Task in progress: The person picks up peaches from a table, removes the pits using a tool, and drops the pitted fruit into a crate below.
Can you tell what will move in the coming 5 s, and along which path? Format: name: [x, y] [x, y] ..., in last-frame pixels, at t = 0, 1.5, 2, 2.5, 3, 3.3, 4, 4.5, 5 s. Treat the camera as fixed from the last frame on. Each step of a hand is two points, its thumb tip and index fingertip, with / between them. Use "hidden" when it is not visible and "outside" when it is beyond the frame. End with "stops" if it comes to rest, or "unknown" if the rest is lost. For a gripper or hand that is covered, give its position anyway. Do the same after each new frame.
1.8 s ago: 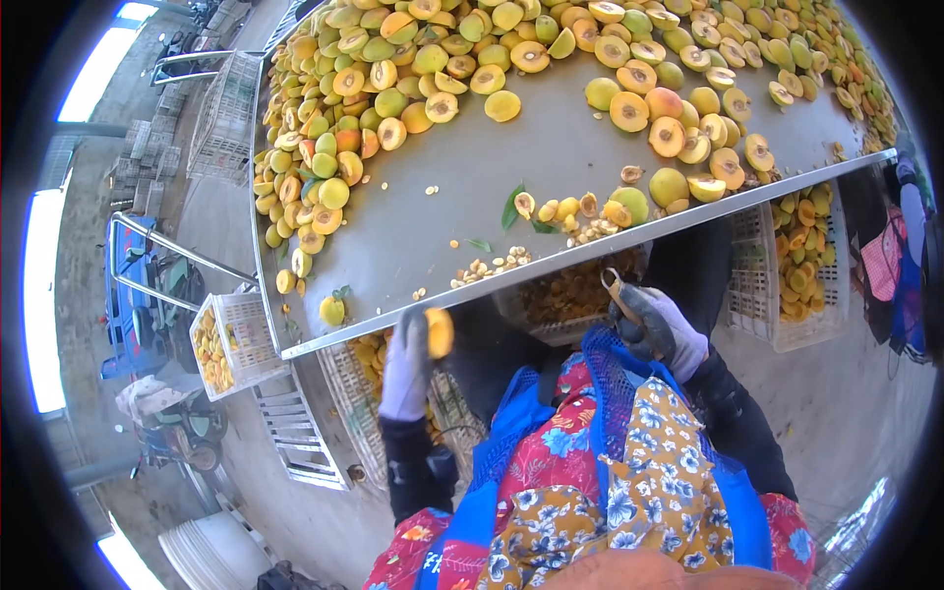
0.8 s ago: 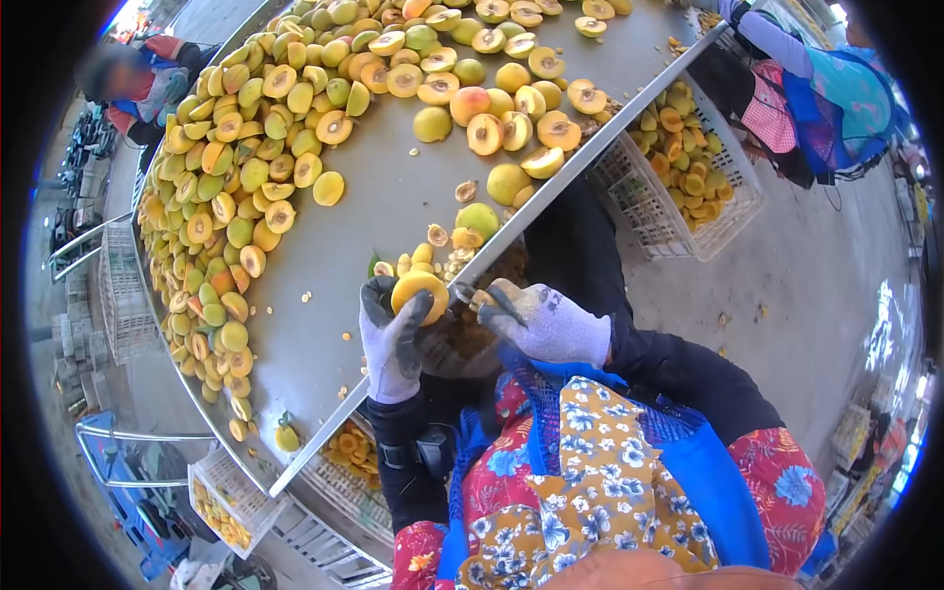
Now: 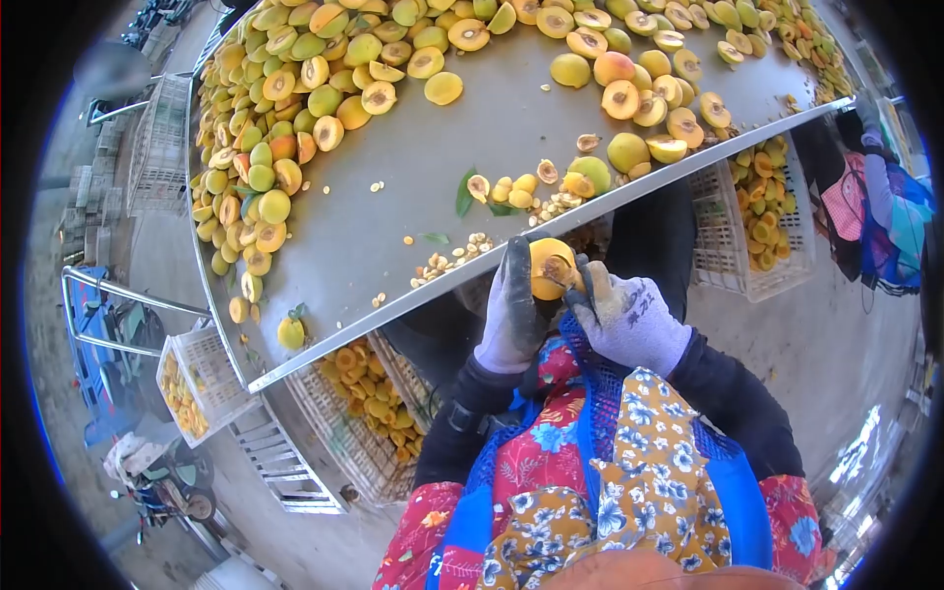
metal pitting tool: [566, 274] [554, 277] [558, 277] [559, 272] [568, 274] [565, 273] [582, 274] [634, 224] [552, 268]
green-yellow peach half: [588, 176] [588, 176] [588, 176] [588, 176] [588, 176] [588, 176] [588, 176] [533, 167] [529, 258]
left hand: [521, 249]/[549, 241] [515, 250]/[526, 236] [530, 247]/[528, 236] [524, 246]/[536, 241] [543, 257]/[543, 250] [546, 262]/[550, 241] [462, 218]/[439, 202] [537, 186]/[549, 144] [516, 258]/[523, 222]
right hand: [576, 303]/[588, 274] [563, 271]/[570, 306] [564, 274]/[567, 309] [562, 280]/[564, 312] [575, 303]/[571, 292] [579, 295]/[595, 284] [592, 282]/[597, 302] [641, 255]/[638, 247] [567, 296]/[577, 273]

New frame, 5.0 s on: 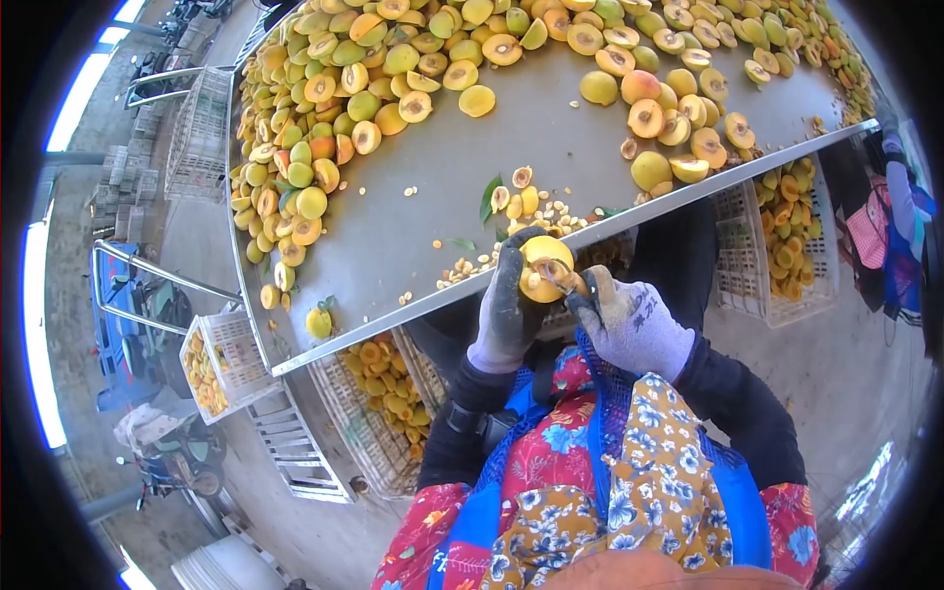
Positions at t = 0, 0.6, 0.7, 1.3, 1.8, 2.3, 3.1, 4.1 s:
metal pitting tool: [566, 279] [572, 275] [571, 278] [562, 292] [561, 270] [579, 258] [560, 297] [570, 299]
green-yellow peach half: [544, 268] [547, 264] [548, 268] [548, 278] [551, 279] [542, 287] [541, 293] [557, 287]
left hand: [530, 267]/[540, 234] [524, 268]/[537, 230] [522, 271]/[540, 230] [521, 263]/[539, 249] [527, 264]/[544, 243] [532, 289]/[532, 263] [529, 285]/[536, 263] [543, 273]/[552, 263]
right hand: [578, 307]/[590, 286] [575, 308]/[574, 294] [575, 309]/[584, 289] [565, 323]/[572, 295] [564, 297]/[575, 272] [563, 288]/[572, 254] [564, 327]/[572, 310] [574, 299]/[571, 335]

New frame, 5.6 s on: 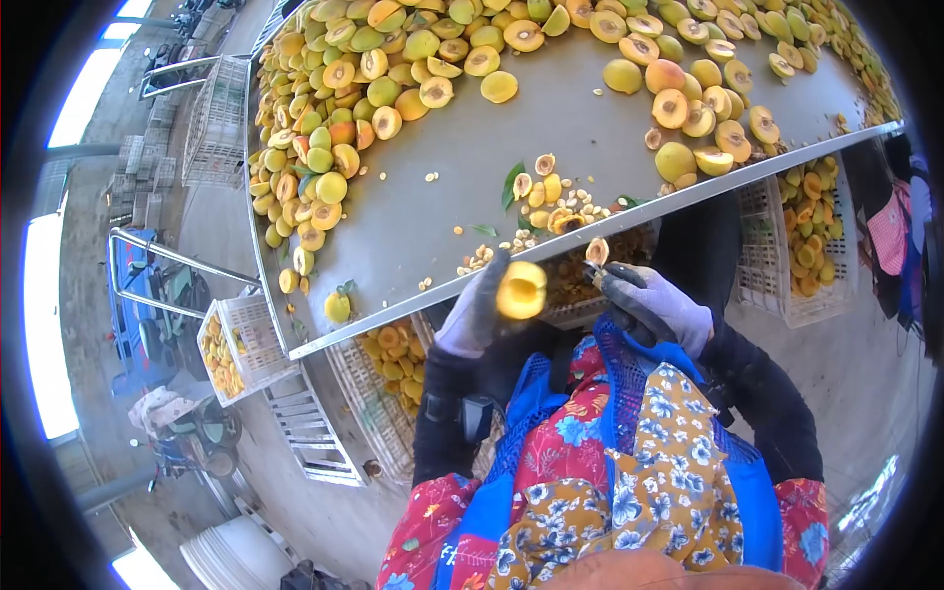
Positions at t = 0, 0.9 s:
metal pitting tool: [597, 271] [692, 88]
red-blushed peach half: [664, 78] [626, 81]
large yellow peach half: [674, 161] [642, 173]
pale yellow peach half: [714, 161] [683, 172]
orange peach half with pit: [733, 140] [691, 143]
round peach half with pit: [670, 108] [652, 134]
smooth yellow peach half: [622, 75] [598, 66]
left hand: [504, 263]/[526, 274] [629, 139]/[605, 112]
right hand: [602, 283]/[595, 288] [690, 102]/[695, 86]

